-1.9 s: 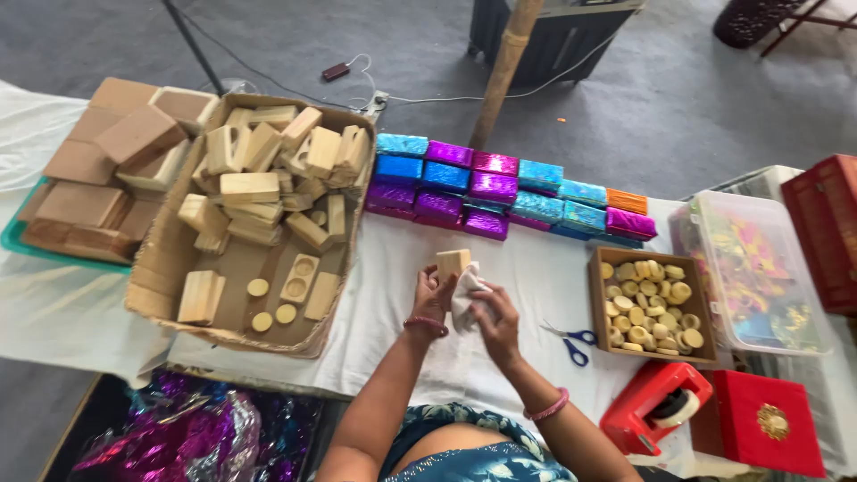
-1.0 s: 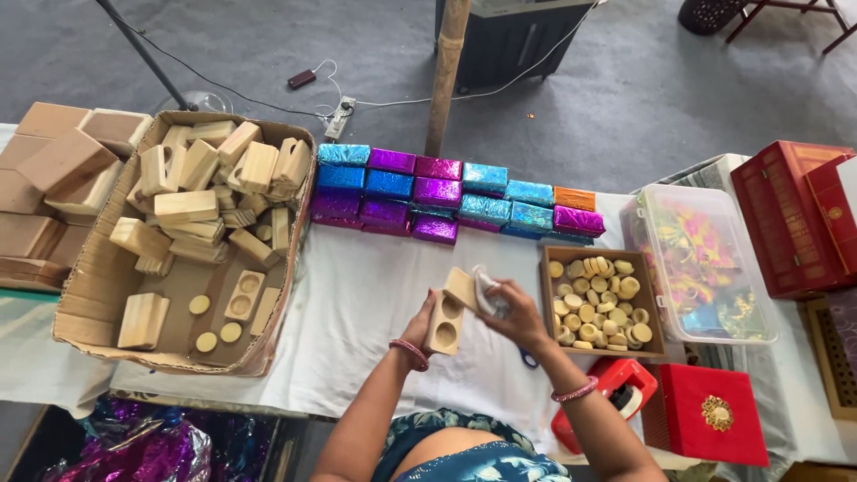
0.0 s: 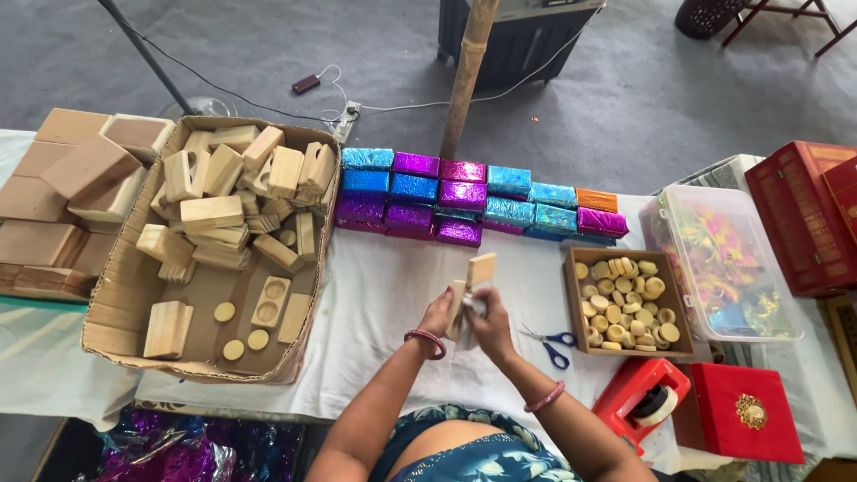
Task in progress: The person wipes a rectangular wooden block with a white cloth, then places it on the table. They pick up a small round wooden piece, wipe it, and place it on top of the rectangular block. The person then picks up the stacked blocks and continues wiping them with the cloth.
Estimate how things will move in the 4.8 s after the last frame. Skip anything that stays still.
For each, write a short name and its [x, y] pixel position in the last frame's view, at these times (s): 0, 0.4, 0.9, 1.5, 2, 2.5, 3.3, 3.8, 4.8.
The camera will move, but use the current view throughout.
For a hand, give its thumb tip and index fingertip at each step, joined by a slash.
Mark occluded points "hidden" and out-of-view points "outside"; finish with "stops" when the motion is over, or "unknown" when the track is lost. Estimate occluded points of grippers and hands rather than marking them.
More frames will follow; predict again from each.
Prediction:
white cloth: [470, 316] [466, 300] [463, 303] [460, 294] [457, 321] [461, 331] [462, 315] [462, 321] [461, 340]
left hand: [448, 287]/[459, 289] [443, 283]/[454, 282] [445, 282]/[454, 275] [441, 284]/[452, 284] [437, 286]/[442, 280] [438, 289]/[445, 281] [451, 297]/[456, 291] [452, 288]/[462, 283] [441, 283]/[451, 278]
right hand: [469, 305]/[478, 293] [465, 300]/[470, 285] [464, 297]/[464, 285] [467, 294]/[470, 286] [470, 312]/[472, 305] [453, 327]/[453, 321] [472, 306]/[473, 304] [470, 312]/[472, 307] [452, 327]/[450, 322]

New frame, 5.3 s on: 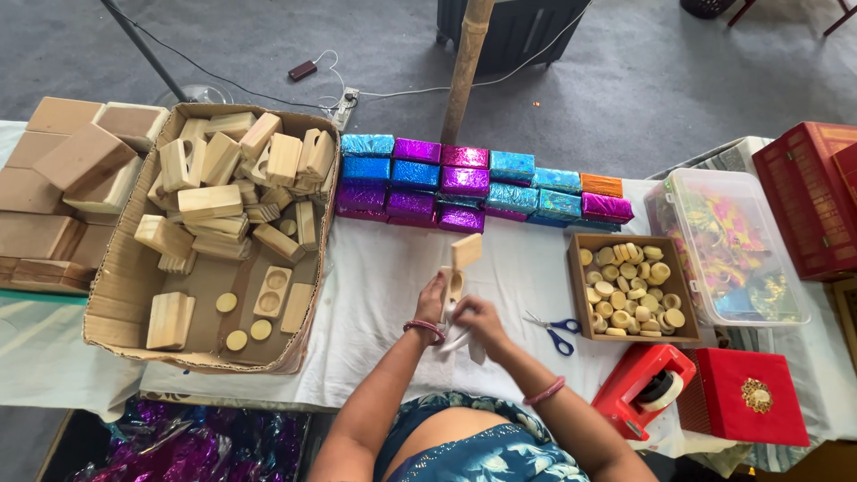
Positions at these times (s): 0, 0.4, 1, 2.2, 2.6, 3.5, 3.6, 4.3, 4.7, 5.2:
wooden block with swivel lid: [449, 291] [455, 305] [455, 308] [468, 306] stops
white cloth: [462, 333] [467, 298] [468, 302] [474, 266] [481, 263] [483, 264] [480, 267] [474, 278] [485, 265] [485, 264]
left hand: [439, 272]/[455, 272] [448, 275]/[465, 282] [458, 279]/[468, 287] [477, 307]/[470, 268] stops
right hand: [458, 325]/[453, 320] [467, 308]/[461, 299] [467, 311]/[464, 301] [479, 286]/[475, 261] [482, 281]/[474, 262] [485, 278]/[483, 256] [481, 281]/[472, 265] [484, 285]/[476, 266] [489, 279]/[483, 260] [486, 276]/[483, 257]

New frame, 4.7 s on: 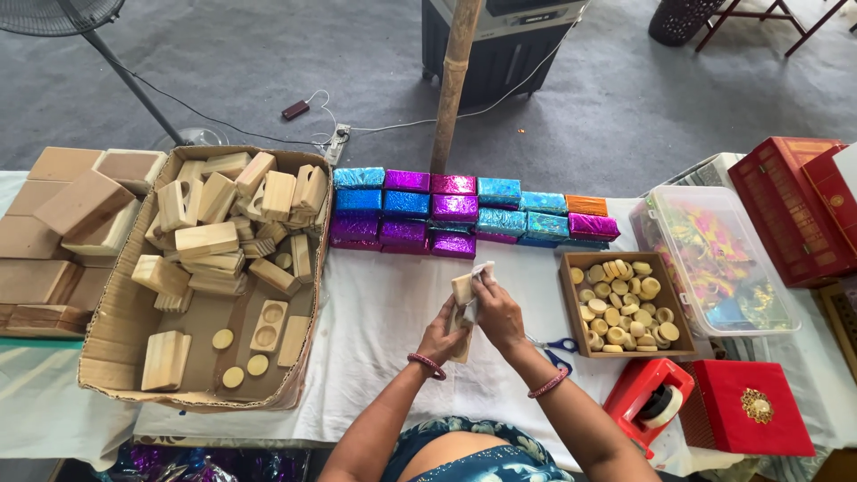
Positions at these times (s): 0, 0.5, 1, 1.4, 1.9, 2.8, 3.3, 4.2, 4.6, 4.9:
wooden block with swivel lid: [461, 331] [462, 331] [460, 332] [450, 305] [447, 304] [445, 305] [441, 308] [441, 309] [449, 326] [436, 310]
white cloth: [477, 285] [476, 284] [478, 283] [454, 293] [455, 317] [454, 338] [449, 305] [452, 317] [480, 320] [451, 304]
left hand: [469, 326]/[457, 290] [469, 328]/[458, 291] [466, 328]/[455, 291] [441, 292]/[439, 277] [440, 290]/[447, 278] [439, 292]/[443, 277] [425, 288]/[448, 277] [439, 294]/[446, 279] [441, 295]/[458, 297] [426, 289]/[439, 289]
right hand: [481, 298]/[474, 280] [478, 296]/[474, 277] [479, 293]/[476, 273] [462, 316]/[458, 297] [457, 313]/[455, 296] [456, 331]/[454, 321] [451, 330]/[442, 312] [460, 317]/[454, 306] [476, 306]/[470, 293] [461, 329]/[450, 307]

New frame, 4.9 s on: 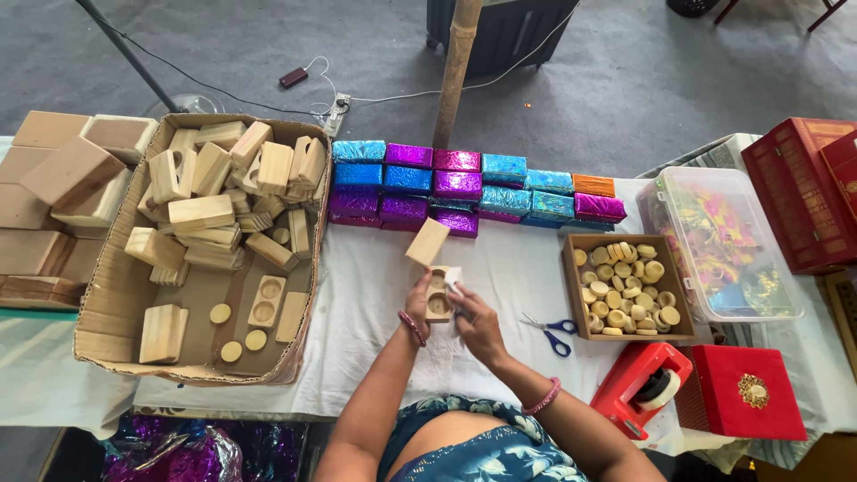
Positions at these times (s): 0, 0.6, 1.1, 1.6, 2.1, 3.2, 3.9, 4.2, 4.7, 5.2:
wooden block with swivel lid: [438, 293] [445, 295] [452, 295] [444, 293] [460, 313] [459, 322] [451, 302] [453, 297] [449, 286] [449, 307]
white cloth: [454, 288] [455, 277] [468, 270] [453, 284] [486, 255] [500, 258] [476, 287] [458, 282] [453, 295] [454, 290]
left hand: [428, 271]/[442, 271] [442, 272]/[437, 276] [444, 277]/[457, 276] [432, 273]/[454, 272] [466, 295]/[472, 282] [464, 320]/[473, 308] [437, 277]/[461, 281] [440, 274]/[464, 276] [433, 267]/[458, 270] [436, 278]/[460, 279]
right hand: [463, 313]/[452, 290] [462, 303]/[450, 283] [468, 300]/[462, 277] [453, 311]/[446, 295] [489, 280]/[478, 263] [503, 279]/[496, 262] [481, 302]/[473, 290] [457, 312]/[451, 296] [460, 312]/[453, 297] [454, 313]/[444, 300]

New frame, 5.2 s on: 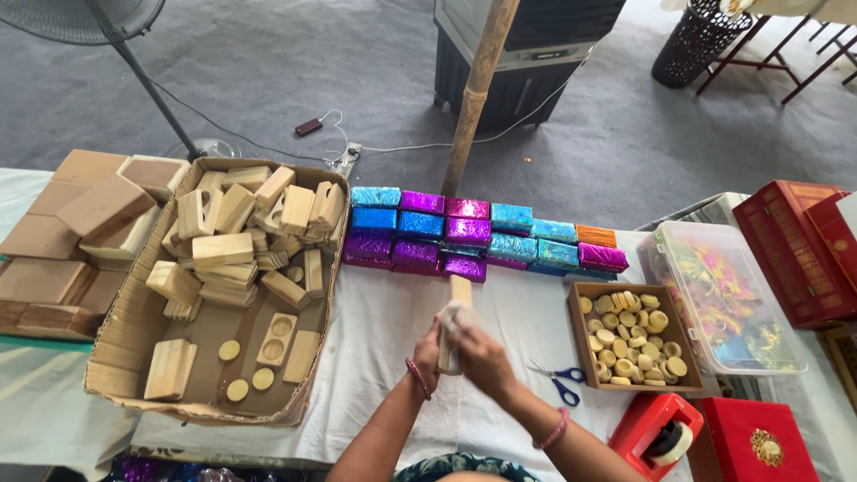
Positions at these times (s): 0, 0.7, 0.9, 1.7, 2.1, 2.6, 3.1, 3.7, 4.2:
white cloth: [453, 325] [465, 312] [452, 315] [481, 361] [472, 349] [476, 340] [477, 331] [475, 329] [469, 334]
left hand: [435, 314]/[458, 316] [434, 311]/[456, 311] [434, 306]/[457, 310] [455, 309]/[453, 301] [453, 310]/[448, 294] [464, 311]/[466, 298] [463, 317]/[473, 313] [462, 315]/[470, 324] [460, 315]/[467, 318]
right hand: [453, 349]/[443, 335] [461, 337]/[457, 319] [451, 346]/[441, 329] [476, 327]/[467, 322] [463, 335]/[459, 323] [473, 339]/[472, 331] [473, 348]/[468, 346] stops

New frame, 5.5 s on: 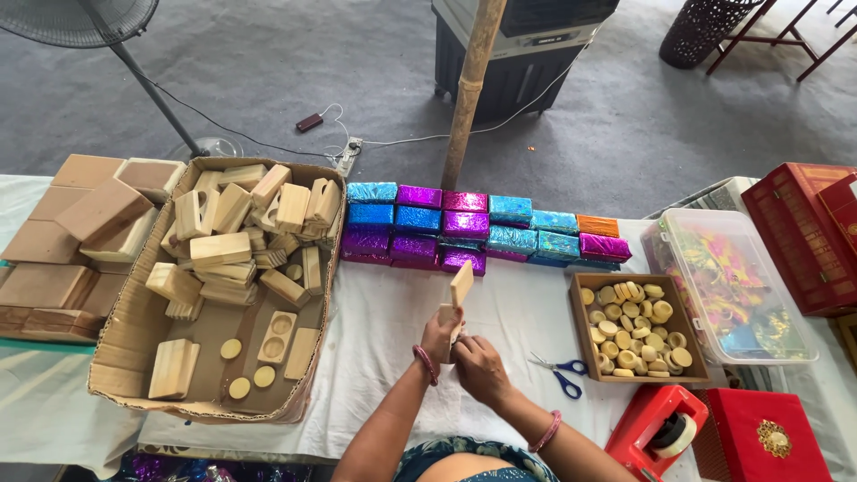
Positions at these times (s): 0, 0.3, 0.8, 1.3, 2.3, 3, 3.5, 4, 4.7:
wooden block with swivel lid: [449, 328] [450, 330] [450, 330] [446, 333] [450, 308] [450, 308] [450, 308] [450, 308] [446, 317]
white cloth: [459, 344] [472, 341] [472, 342] [461, 331] [492, 333] [467, 334] [461, 346] stops
left hand: [457, 307]/[462, 312] [461, 307]/[461, 305] [453, 306]/[452, 301] [439, 304]/[449, 300] [504, 317]/[497, 278] [640, 462]/[668, 402] [668, 449]/[613, 297] [570, 274]/[535, 226] [440, 300]/[452, 300]
right hand: [458, 357]/[456, 353] [463, 336]/[464, 335] [473, 333]/[471, 327] [471, 336]/[464, 316] [483, 328]/[482, 319] [467, 355]/[465, 344] [464, 356]/[464, 349] [459, 352]/[461, 337] [453, 325]/[456, 316]

